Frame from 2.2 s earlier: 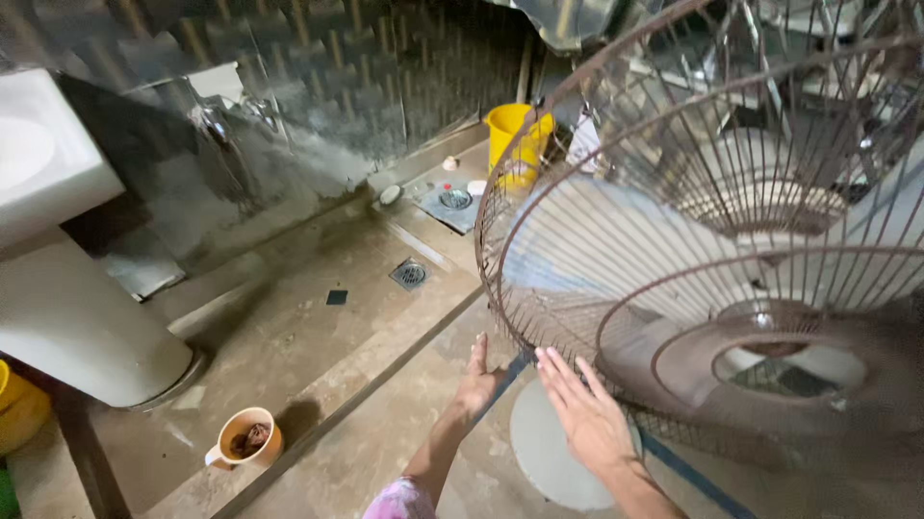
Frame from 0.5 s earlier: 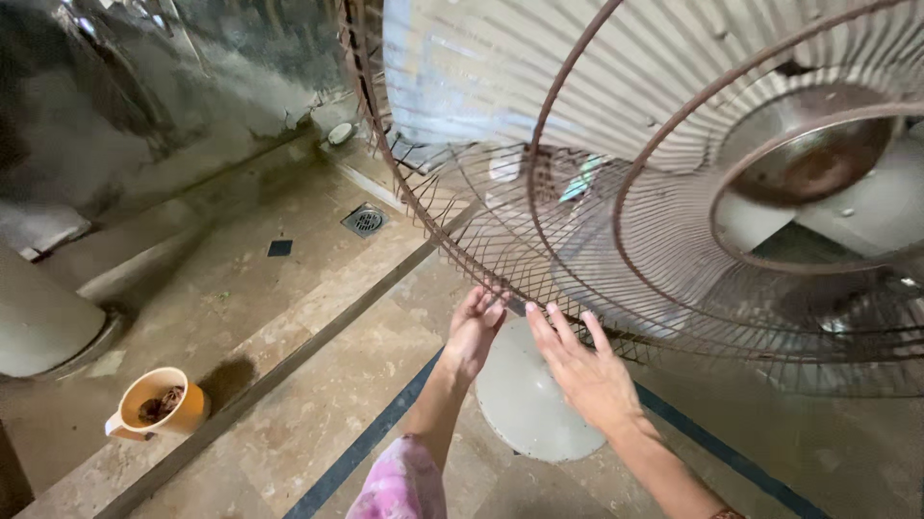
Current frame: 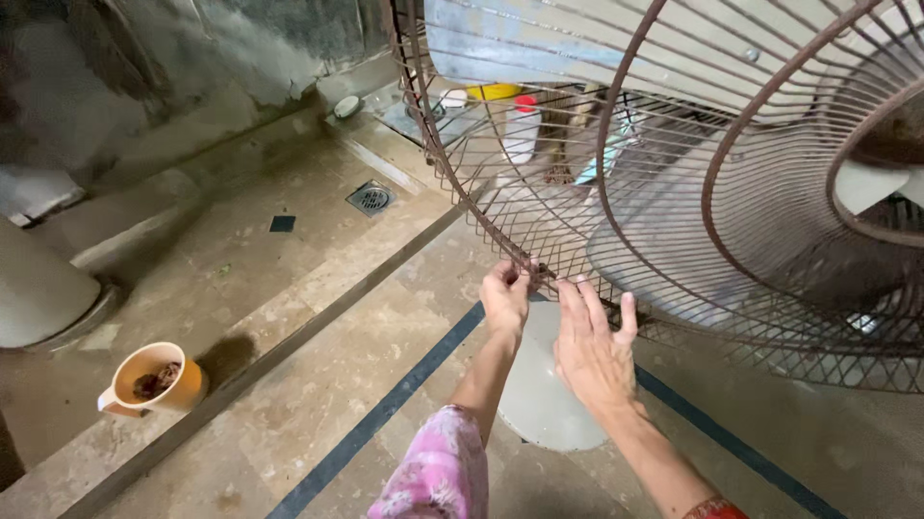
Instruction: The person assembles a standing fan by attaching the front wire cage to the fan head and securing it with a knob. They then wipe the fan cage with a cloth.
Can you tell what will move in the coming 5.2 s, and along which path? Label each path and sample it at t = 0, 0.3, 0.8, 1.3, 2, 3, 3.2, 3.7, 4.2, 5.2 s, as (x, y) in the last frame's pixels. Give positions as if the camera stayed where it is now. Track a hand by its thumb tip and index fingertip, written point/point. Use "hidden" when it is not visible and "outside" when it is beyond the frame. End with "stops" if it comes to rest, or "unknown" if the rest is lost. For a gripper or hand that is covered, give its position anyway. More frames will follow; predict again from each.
brown wire fan cage: (845, 137) (885, 150) (904, 177) (870, 146) (879, 142) outside outside (889, 129) (889, 129) (715, 133)
left hand: (530, 265)/(528, 272) (523, 277)/(514, 277) (527, 302)/(540, 303) (584, 316)/(575, 300) (612, 321)/(627, 328) (602, 336)/(604, 327) (588, 346)/(598, 334) (613, 369)/(612, 358) (650, 389)/(648, 378) (680, 324)/(666, 323)
right hand: (561, 340)/(568, 292) (558, 357)/(565, 305) (574, 394)/(591, 360) (649, 353)/(665, 340) (657, 328)/(663, 324) (652, 349)/(661, 324) (678, 367)/(678, 342) (728, 405)/(732, 379) (766, 389)/(782, 372) (742, 324)/(757, 312)

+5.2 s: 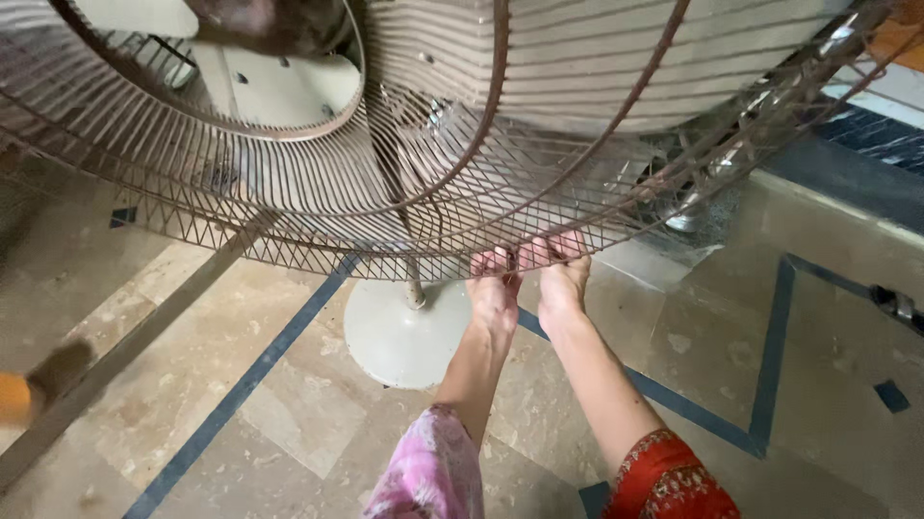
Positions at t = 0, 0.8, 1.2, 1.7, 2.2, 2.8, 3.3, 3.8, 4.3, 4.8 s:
brown wire fan cage: (253, 58) (245, 55) (248, 39) (253, 37) (249, 24) (216, 5) (256, 65) (204, 106) (205, 110) (236, 113)
left hand: (499, 250)/(489, 251) (485, 274)/(511, 261) (484, 262)/(518, 263) (499, 273)/(508, 268) (428, 280)/(493, 261) (513, 295)/(534, 283) (534, 278)/(540, 272) (551, 256)/(546, 250) (555, 256)/(551, 245) (554, 264)/(545, 260)
right hand: (538, 243)/(550, 230) (536, 254)/(543, 243) (532, 256)/(547, 246) (541, 258)/(554, 251) (543, 259)/(551, 245) (599, 238)/(610, 210) (581, 245)/(581, 224) (585, 257)/(592, 234) (583, 260)/(591, 244) (600, 249)/(595, 228)

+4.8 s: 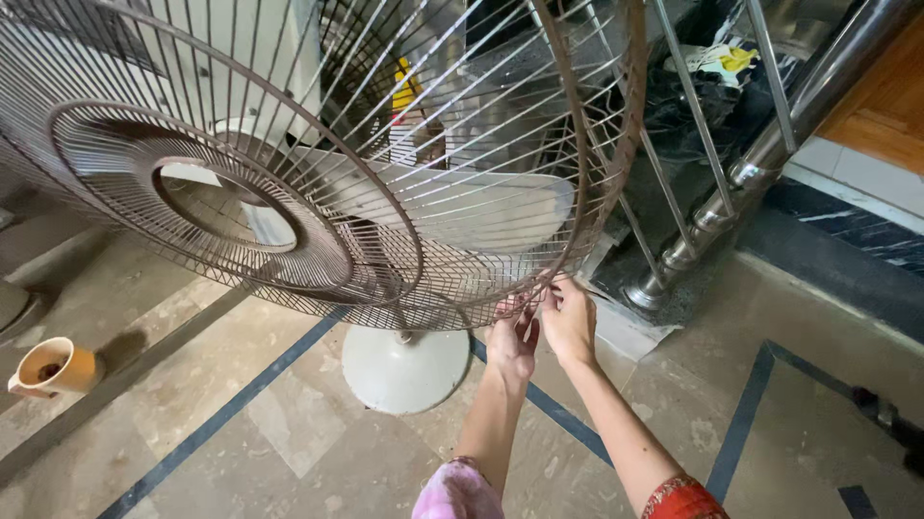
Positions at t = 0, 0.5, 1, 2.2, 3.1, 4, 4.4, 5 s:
brown wire fan cage: (253, 195) (257, 201) (247, 210) (210, 204) (197, 198) (179, 196) (204, 190) (196, 198)
left hand: (516, 301)/(511, 297) (515, 304)/(518, 298) (495, 316)/(502, 311) (492, 353)/(440, 347) (480, 362)/(419, 355) (470, 401)/(428, 378) (534, 338)/(467, 291) (511, 351)/(498, 261)
right hand: (547, 289)/(544, 272) (544, 288)/(527, 279) (527, 304)/(517, 301) (505, 334)/(507, 305) (493, 336)/(481, 327) (509, 330)/(537, 291) (521, 304)/(522, 274) (524, 315)/(526, 288)

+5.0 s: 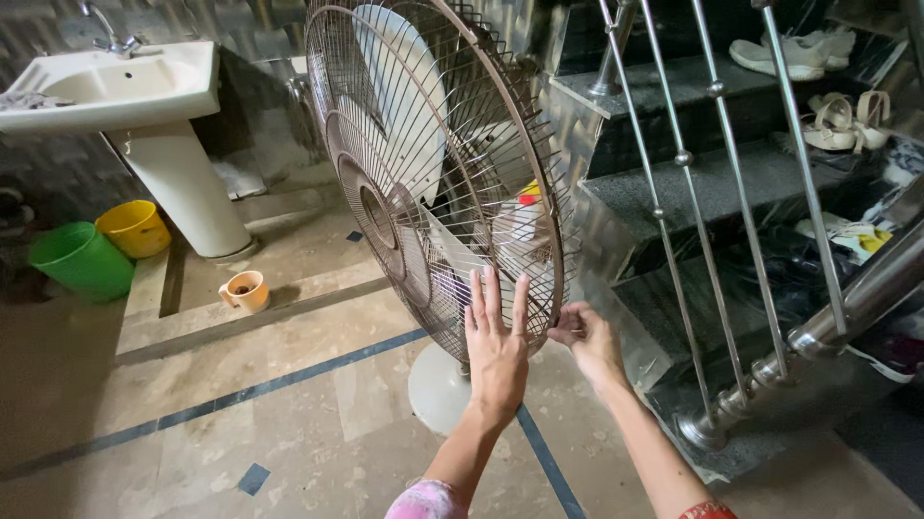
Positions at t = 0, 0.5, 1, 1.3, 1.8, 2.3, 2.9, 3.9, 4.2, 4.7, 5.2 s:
brown wire fan cage: (397, 206) (397, 204) (407, 201) (408, 199) (405, 198) (405, 206) (408, 200) (403, 197) (403, 204) (408, 204) (421, 194)
left hand: (521, 337)/(521, 274) (520, 338)/(515, 269) (516, 343)/(512, 272) (528, 327)/(511, 272) (535, 328)/(517, 275) (534, 328)/(518, 274) (541, 331)/(527, 270) stops
right hand: (551, 335)/(558, 318) (565, 330)/(563, 317) (556, 331)/(559, 317) (553, 312)/(549, 325) (557, 313)/(547, 324) (552, 322)/(557, 320) (591, 331)/(577, 315) (564, 319)/(565, 332) (561, 306)/(569, 323) (565, 311)/(572, 335) (566, 312)/(571, 330)

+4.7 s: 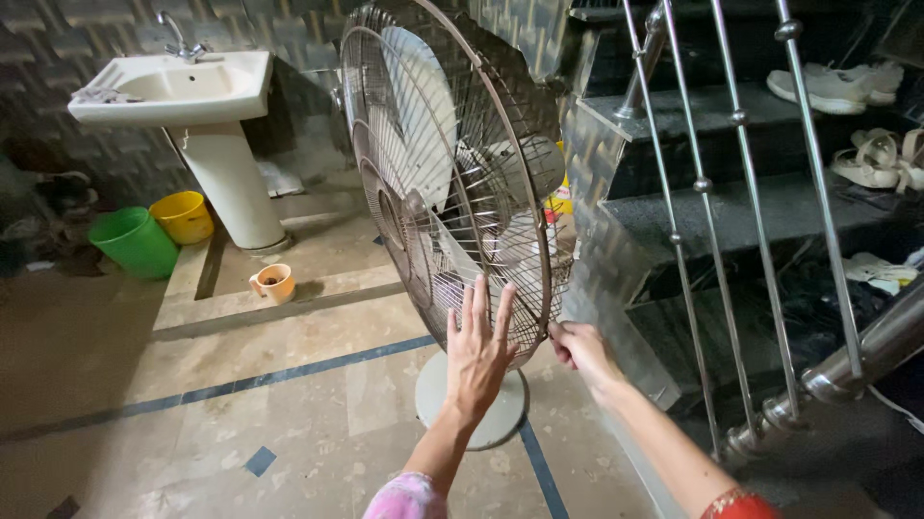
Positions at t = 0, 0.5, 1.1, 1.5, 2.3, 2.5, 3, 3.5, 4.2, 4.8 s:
brown wire fan cage: (407, 213) (419, 205) (424, 201) (419, 202) (425, 194) (425, 197) (424, 194) (404, 205) (410, 196) (411, 197)
left hand: (518, 346)/(508, 284) (521, 345)/(509, 280) (548, 341)/(505, 274) (547, 339)/(501, 272) (517, 339)/(487, 270) (525, 345)/(490, 272) (522, 337)/(482, 271) (524, 341)/(480, 279) (507, 338)/(456, 282) (516, 327)/(458, 281)
right hand: (552, 326)/(557, 350) (553, 327)/(556, 344) (554, 320)/(549, 344) (553, 321)/(551, 333) (536, 333)/(526, 346) (536, 334)/(529, 351) (532, 321)/(525, 337) (535, 326)/(529, 343) (526, 337)/(535, 315) (524, 326)/(532, 310)

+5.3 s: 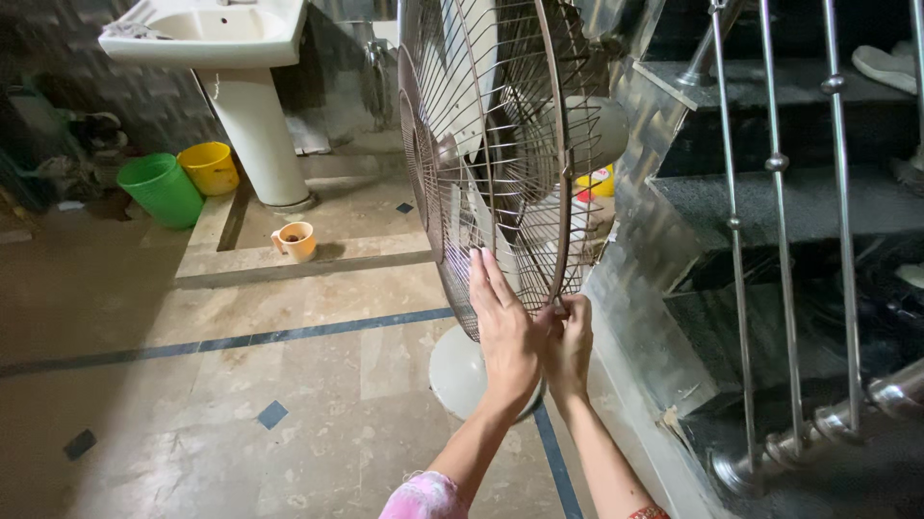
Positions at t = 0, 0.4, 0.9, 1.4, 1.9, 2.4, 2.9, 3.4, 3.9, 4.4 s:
brown wire fan cage: (440, 159) (461, 155) (456, 151) (450, 157) (447, 157) (456, 148) (443, 157) (448, 156) (438, 170) (433, 169)
left hand: (549, 308)/(480, 253) (531, 313)/(484, 248) (550, 316)/(476, 256) (545, 311)/(468, 261) (538, 309)/(470, 262) (491, 366)/(477, 328) (489, 373)/(482, 364) (492, 349)/(504, 357) (502, 358)/(509, 356) (504, 360)/(513, 360)
right hand: (548, 306)/(559, 307) (551, 309)/(550, 307) (545, 310)/(546, 304) (539, 309)/(539, 302) (546, 324)/(539, 304) (546, 344)/(556, 325) (508, 354)/(510, 348) (523, 346)/(519, 352) (523, 356)/(518, 360) (511, 361)/(524, 354)

